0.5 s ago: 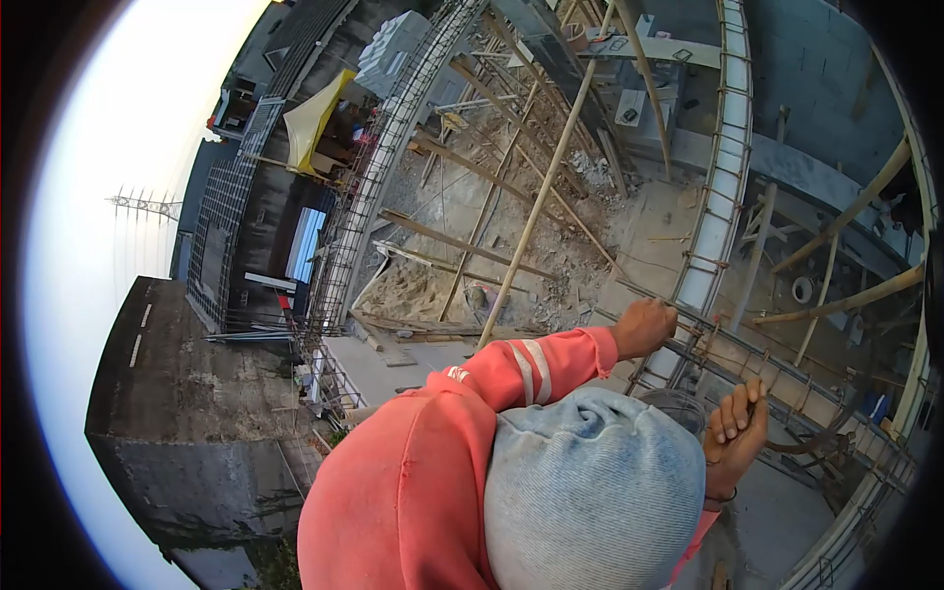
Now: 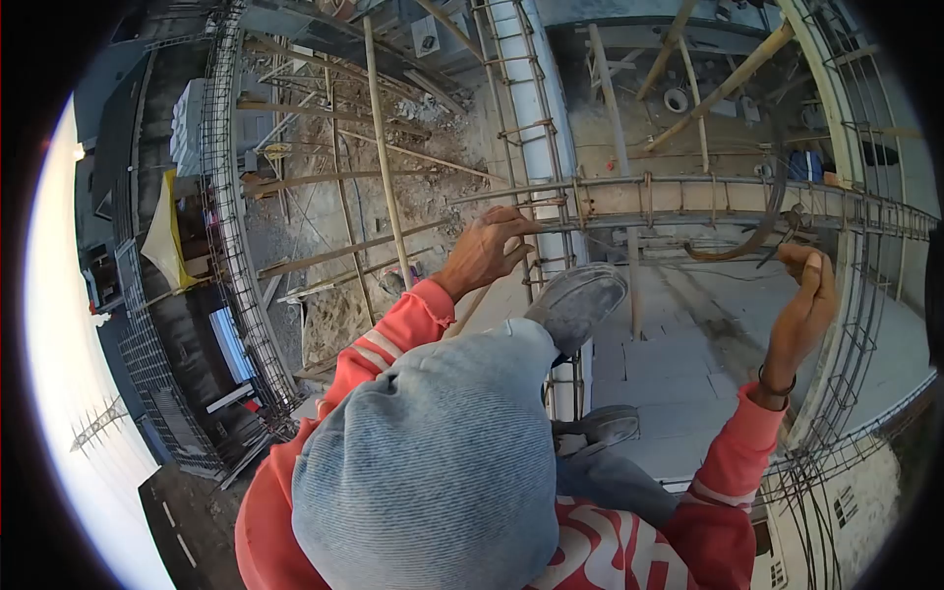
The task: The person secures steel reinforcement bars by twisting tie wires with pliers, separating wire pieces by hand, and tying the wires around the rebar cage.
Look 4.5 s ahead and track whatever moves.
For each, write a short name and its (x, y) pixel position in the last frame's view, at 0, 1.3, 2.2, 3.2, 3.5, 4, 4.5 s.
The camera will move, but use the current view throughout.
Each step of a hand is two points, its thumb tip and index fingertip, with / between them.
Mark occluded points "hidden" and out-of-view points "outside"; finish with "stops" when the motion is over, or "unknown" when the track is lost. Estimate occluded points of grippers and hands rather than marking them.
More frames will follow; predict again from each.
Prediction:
long-handled steel pliers: (783, 236) (783, 236) (783, 236) (783, 236) (786, 236) (915, 264) (744, 238)
short piece of tie wire: hidden (556, 233) (606, 203) (581, 227) (586, 224) hidden hidden
left hand: (527, 242)/(536, 226) (550, 232)/(553, 228) (576, 242)/(572, 228) (576, 227)/(580, 220) (585, 229)/(580, 224) (536, 206)/(538, 172) (531, 172)/(519, 180)
right hand: (813, 255)/(795, 265) (565, 258)/(568, 240) (656, 189)/(657, 193) (779, 254)/(800, 245) (788, 229)/(792, 229) unknown

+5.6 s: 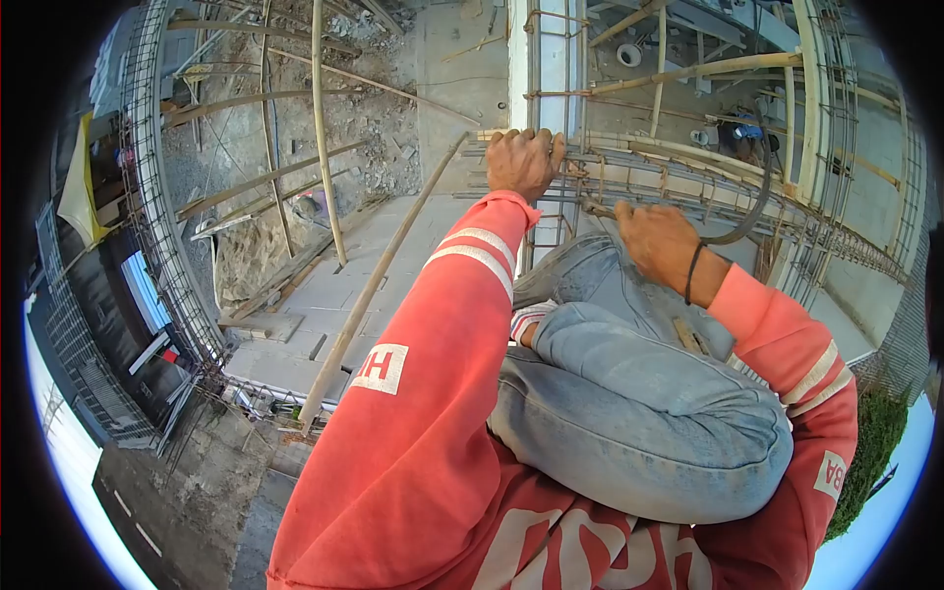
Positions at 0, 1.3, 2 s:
right hand: (636, 232)/(630, 213) (663, 243)/(670, 227) (656, 244)/(661, 239)

